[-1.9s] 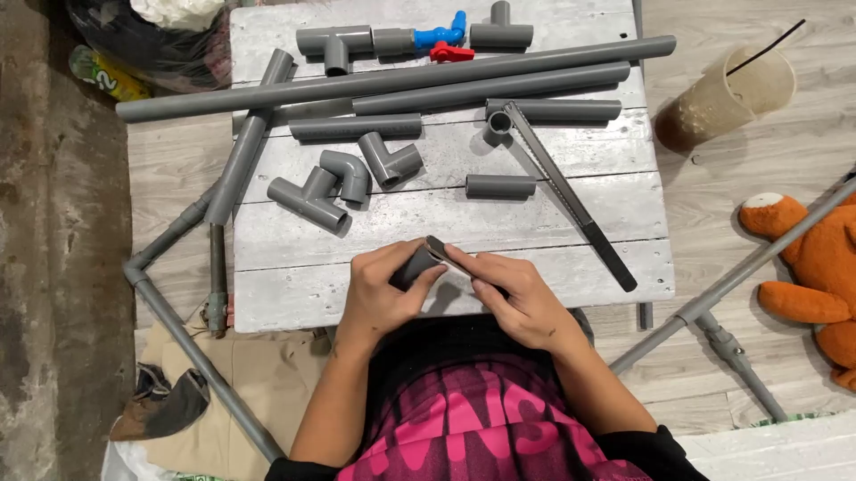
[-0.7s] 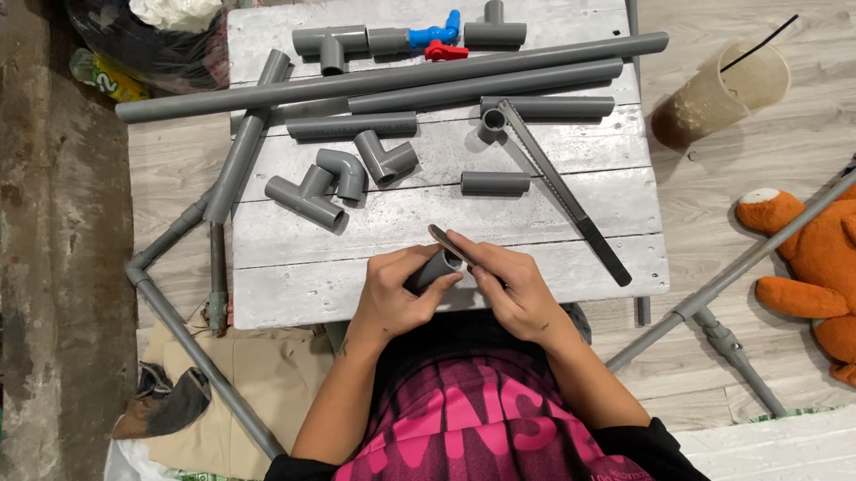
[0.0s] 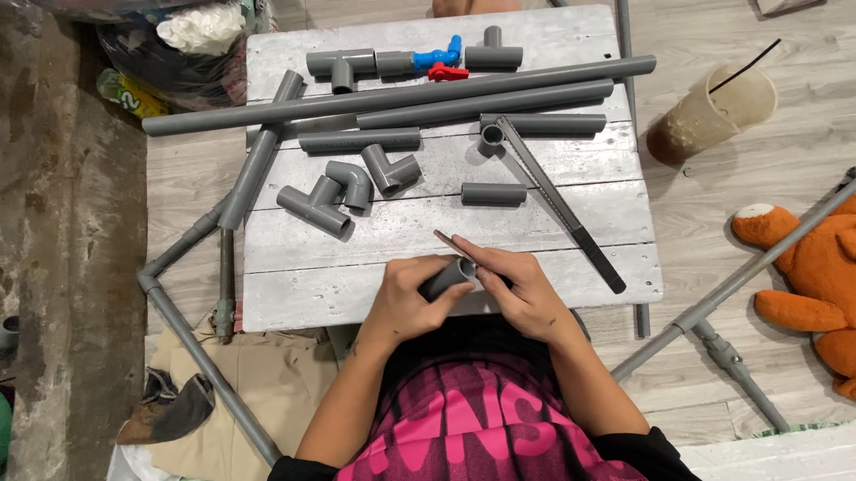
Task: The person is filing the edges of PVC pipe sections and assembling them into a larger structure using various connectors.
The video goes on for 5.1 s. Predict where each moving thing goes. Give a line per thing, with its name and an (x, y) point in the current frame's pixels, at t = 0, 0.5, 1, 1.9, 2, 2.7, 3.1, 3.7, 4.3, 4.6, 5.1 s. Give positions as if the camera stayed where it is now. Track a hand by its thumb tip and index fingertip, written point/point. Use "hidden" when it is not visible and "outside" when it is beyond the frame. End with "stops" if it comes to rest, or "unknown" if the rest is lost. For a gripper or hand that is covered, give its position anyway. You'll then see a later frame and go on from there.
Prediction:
flat metal file: (472, 259) (476, 265) (468, 263) (467, 259) (467, 261) (468, 263) (464, 265) (462, 261) (461, 242) (462, 239) (464, 249)
short gray PVC pipe: (447, 279) (429, 265) (422, 266) (423, 261) (413, 255) (424, 265) (429, 269) (434, 271) (439, 263) (437, 259) (418, 243)
left hand: (471, 285)/(459, 278) (456, 271)/(448, 254) (452, 270)/(441, 254) (453, 262)/(444, 247) (444, 255)/(434, 237) (456, 269)/(440, 263) (454, 272)/(440, 269) (460, 275)/(442, 277) (457, 273)/(455, 258) (454, 266)/(455, 250) (444, 245)/(436, 219)
right hand: (482, 267)/(451, 236) (483, 273)/(456, 243) (476, 269)/(448, 241) (472, 269)/(451, 243) (470, 272)/(449, 246) (467, 271)/(446, 241) (472, 270)/(443, 241) (472, 270)/(442, 237) (473, 260)/(445, 221) (470, 252)/(441, 212) (469, 261)/(441, 221)

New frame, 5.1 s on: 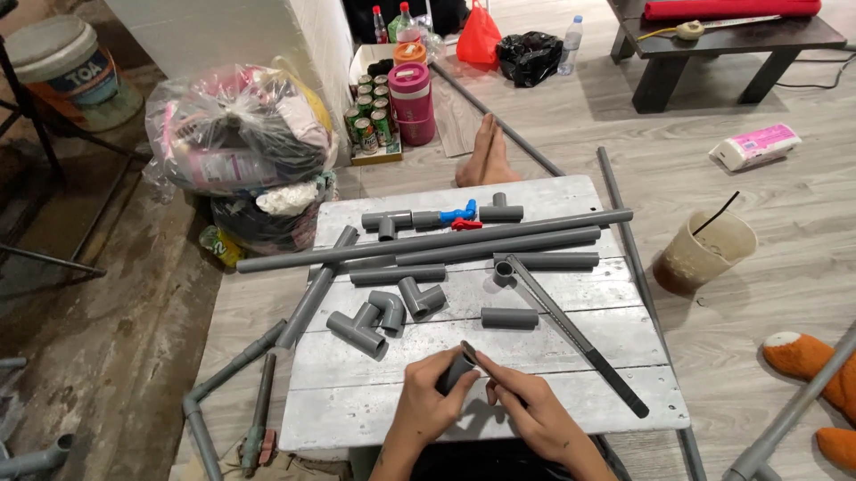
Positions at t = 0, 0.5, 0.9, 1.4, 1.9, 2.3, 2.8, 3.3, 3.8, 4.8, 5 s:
flat metal file: (494, 374) (492, 372) (487, 364) (482, 350) (485, 353) (495, 343) (513, 308) (522, 332) stops
short gray PVC pipe: (455, 373) (471, 394) (459, 396) (470, 403) (461, 396) (435, 380) (381, 379) (387, 380) (431, 382) (412, 361) (412, 361)
gray PVC tee connector: (419, 297) (419, 297) (419, 297) (419, 297) (419, 297) (419, 297) (419, 297) (419, 297) (436, 315) (444, 358) (422, 366)
left hand: (477, 375)/(470, 352) (491, 398)/(485, 388) (487, 396)/(472, 397) (499, 405)/(482, 398) (489, 401)/(484, 383) (457, 376)/(451, 355) (391, 369)/(397, 354) (394, 370)/(403, 361) (450, 379)/(452, 357) (446, 385)/(435, 361) (427, 381)/(415, 359)
right hand: (499, 392)/(474, 355) (506, 405)/(476, 368) (509, 414)/(478, 374) (505, 402)/(477, 376) (507, 403)/(480, 379) (515, 388)/(494, 359) (533, 342)/(517, 315) (474, 342)/(460, 318) (452, 338)/(443, 314) (560, 303)/(543, 295) (580, 273)/(573, 257)

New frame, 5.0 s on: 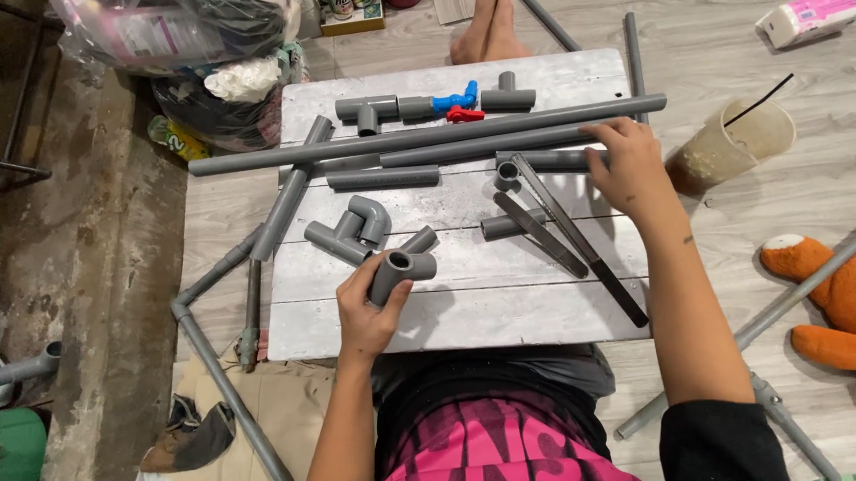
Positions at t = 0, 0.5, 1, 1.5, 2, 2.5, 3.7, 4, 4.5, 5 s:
gray PVC tee connector: (399, 273) (370, 277) (365, 278) (417, 262) (444, 260) (440, 255) (248, 247) (219, 267) (131, 354) (328, 288)
long gray PVC pipe: (503, 144) (501, 141) (484, 141) (652, 87) (665, 165) (650, 192) (569, 154) (561, 143) (548, 142) (522, 133)
medium gray PVC pipe: (293, 188) (293, 188) (293, 188) (293, 188) (293, 188) (293, 188) (286, 187) (270, 204) (233, 258) (443, 249)
left hand: (412, 277)/(398, 254) (400, 275)/(372, 257) (384, 280)/(378, 265) (454, 264)/(436, 237) (473, 255)/(465, 227) (468, 260)/(460, 220) (257, 258)/(244, 245) (233, 267)/(213, 258) (185, 324)/(129, 332) (391, 277)/(352, 267)
right hand: (588, 151)/(582, 131) (592, 136)/(592, 119) (591, 139)/(580, 124) (580, 191)/(604, 116) (555, 225)/(574, 202) (547, 215)/(564, 208) (620, 164)/(604, 136) (611, 149)/(594, 119) (598, 149)/(581, 121) (490, 252)/(479, 204)

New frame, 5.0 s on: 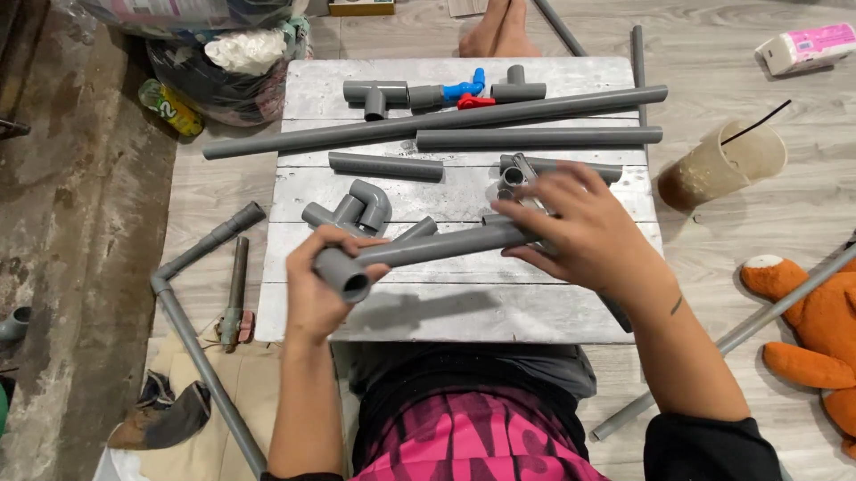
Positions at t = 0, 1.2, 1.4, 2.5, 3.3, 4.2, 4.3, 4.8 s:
gray PVC tee connector: (342, 274) (389, 260) (389, 261) (375, 297) (256, 279) (403, 262) (405, 261) (418, 249)
medium gray PVC pipe: (448, 244) (495, 262) (494, 265) (492, 279) (348, 141) (233, 190) (230, 198) (270, 180)
stubby gray PVC pipe: (508, 219) (508, 219) (508, 219) (508, 219) (508, 209) (468, 271) stops
left hand: (397, 268)/(358, 255) (402, 230)/(399, 251) (399, 232)/(397, 253) (376, 292)/(380, 260) (179, 314)/(251, 262) (384, 246)/(366, 233) (363, 245)/(367, 235) (404, 216)/(398, 229)
right hand: (498, 252)/(493, 203) (550, 258)/(535, 245) (543, 266)/(532, 253) (540, 281)/(537, 276) (492, 226)/(493, 205) (431, 291)/(434, 254) (434, 288)/(440, 252) (444, 277)/(452, 249)

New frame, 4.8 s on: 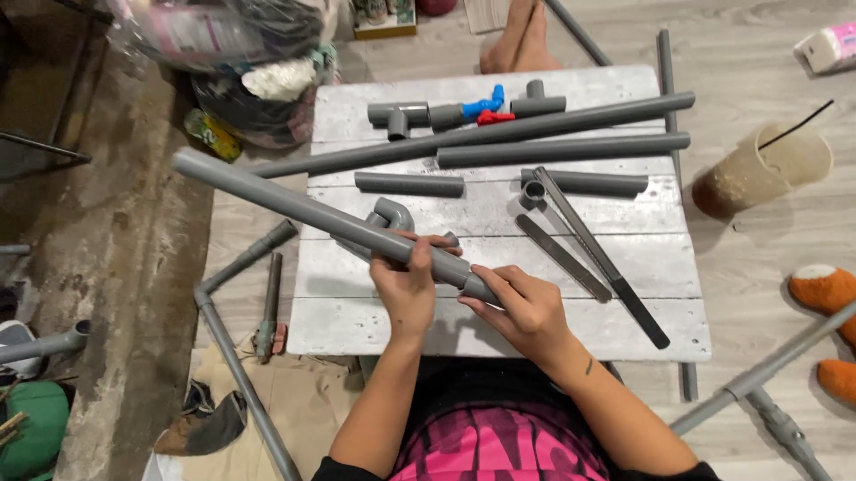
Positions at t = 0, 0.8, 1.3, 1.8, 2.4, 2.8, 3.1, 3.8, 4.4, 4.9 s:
gray PVC tee connector: (439, 265) (453, 269) (451, 273) (443, 278) (441, 284) (445, 287) (442, 289) (449, 291) (450, 293) (443, 287)
medium gray PVC pipe: (294, 206) (330, 193) (332, 200) (324, 205) (323, 216) (315, 207) (319, 199) (316, 176) (313, 173) (302, 182)
stubby gray PVC pipe: (492, 291) (506, 298) (507, 301) (498, 307) (495, 309) (490, 316) (487, 320) (490, 328) (492, 328) (523, 327)
left hand: (424, 232)/(419, 244) (441, 236)/(439, 246) (432, 240)/(432, 244) (413, 249)/(419, 245) (405, 256)/(410, 250) (428, 257)/(416, 253) (432, 258)/(421, 252) (447, 262)/(436, 255) (451, 266)/(437, 260) (435, 259)/(421, 251)
right hand: (465, 292)/(472, 265) (479, 291)/(486, 266) (473, 301)/(482, 271) (469, 307)/(478, 276) (462, 307)/(472, 276) (461, 306)/(476, 294) (462, 315)/(480, 304) (463, 332)/(484, 318) (466, 333)/(480, 331) (498, 337)/(521, 345)

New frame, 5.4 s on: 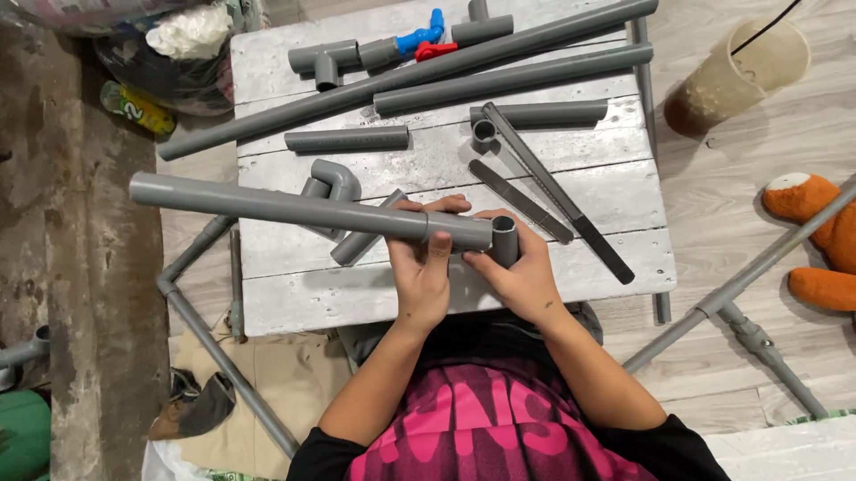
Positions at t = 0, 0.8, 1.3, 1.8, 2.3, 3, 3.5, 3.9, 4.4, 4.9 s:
gray PVC tee connector: (457, 232) (445, 252) (412, 224) (548, 283) (581, 274) (549, 284) (554, 284) (563, 285) (571, 282) (573, 268)
medium gray PVC pipe: (281, 207) (308, 240) (271, 254) (411, 250) (460, 234) (430, 250) (431, 253) (434, 256) (435, 258) (442, 237)
stubby gray PVC pipe: (504, 242) (549, 243) (464, 220) stops
gray PVC tee connector: (308, 203) (308, 203) (308, 203) (308, 203) (302, 213) (303, 217) (273, 214) (280, 213) (275, 227) (295, 221)
left hand: (445, 231)/(425, 208) (280, 236)/(274, 222) (234, 254)/(236, 250) (419, 265)/(407, 228) (298, 206)/(279, 184) (329, 211)/(311, 199) (284, 223)/(253, 210) (295, 239)/(251, 238) (286, 236)/(210, 204) (302, 221)/(282, 200)
right hand: (462, 256)/(472, 227) (543, 243)/(522, 227) (466, 225)/(458, 199) (546, 276)/(511, 254) (570, 273)/(548, 247) (533, 283)/(515, 259) (539, 285)/(519, 259) (551, 287)/(527, 262) (562, 283)/(536, 258) (565, 263)/(541, 245)

